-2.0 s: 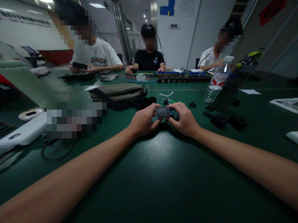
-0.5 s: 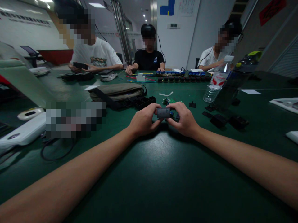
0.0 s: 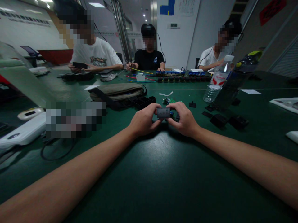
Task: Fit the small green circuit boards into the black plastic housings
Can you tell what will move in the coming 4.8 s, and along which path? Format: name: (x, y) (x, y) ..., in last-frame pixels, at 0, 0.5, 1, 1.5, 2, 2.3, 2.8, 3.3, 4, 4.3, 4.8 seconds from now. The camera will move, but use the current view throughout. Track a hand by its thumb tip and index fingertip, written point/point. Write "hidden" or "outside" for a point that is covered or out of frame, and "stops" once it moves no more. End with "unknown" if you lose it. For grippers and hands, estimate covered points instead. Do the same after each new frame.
black plastic housing: (164, 113) (163, 113) (163, 113) (162, 120) (161, 124) (160, 125) (161, 124) (163, 122) stops
left hand: (160, 119)/(161, 110) (160, 120)/(161, 109) (161, 120)/(161, 111) (161, 125)/(159, 119) (161, 130)/(156, 128) (159, 131)/(156, 129) (161, 129)/(158, 128) (165, 131)/(163, 122) (167, 128)/(161, 117) (165, 128)/(161, 119) (164, 128)/(161, 117)
right hand: (169, 118)/(165, 109) (168, 118)/(165, 109) (169, 118)/(165, 109) (168, 124)/(166, 116) (167, 129)/(165, 119) (167, 129)/(164, 120) (167, 130)/(163, 119) (170, 128)/(165, 119) stops

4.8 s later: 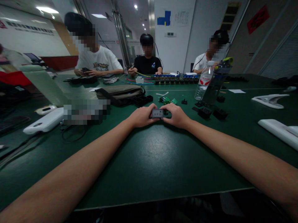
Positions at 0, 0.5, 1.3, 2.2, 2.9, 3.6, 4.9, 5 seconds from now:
small green circuit board with blue part: (165, 112) (165, 112) (165, 109) (169, 107) (168, 107) (169, 109) (168, 111) (168, 111)
right hand: (163, 119)/(159, 112) (163, 118)/(159, 112) (169, 112)/(164, 106) (173, 112)/(167, 105) (174, 110)/(174, 108) (170, 111)/(165, 109) (162, 116)/(160, 109) (163, 116)/(160, 109)

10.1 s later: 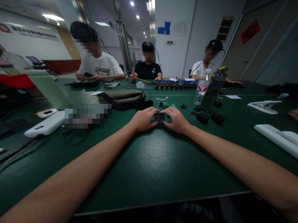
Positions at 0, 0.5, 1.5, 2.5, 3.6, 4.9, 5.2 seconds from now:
black plastic housing: (159, 117) (158, 118) (152, 116) (153, 117) stops
small green circuit board with blue part: (169, 115) (170, 114) (167, 114) (162, 116) (165, 114) stops
left hand: (158, 121)/(159, 113) (159, 122)/(158, 115) (153, 120)/(151, 115) (160, 121)/(161, 116) (156, 122)/(152, 117) (153, 122)/(157, 114) (153, 121)/(156, 114)
right hand: (164, 121)/(159, 114) (170, 117)/(164, 110) (168, 118)/(166, 113) (163, 122)/(161, 114) (167, 119)/(164, 113) stops

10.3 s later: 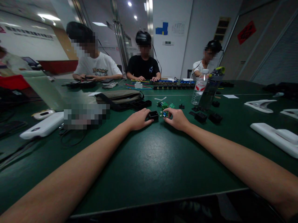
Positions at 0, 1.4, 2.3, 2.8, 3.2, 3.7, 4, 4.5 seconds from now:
small green circuit board with blue part: (164, 114) (162, 116) (161, 115) (160, 116) stops
left hand: (153, 121)/(151, 116) (161, 122)/(161, 113) (159, 119)/(158, 114) (157, 120)/(156, 115) (155, 118)/(156, 115) stops

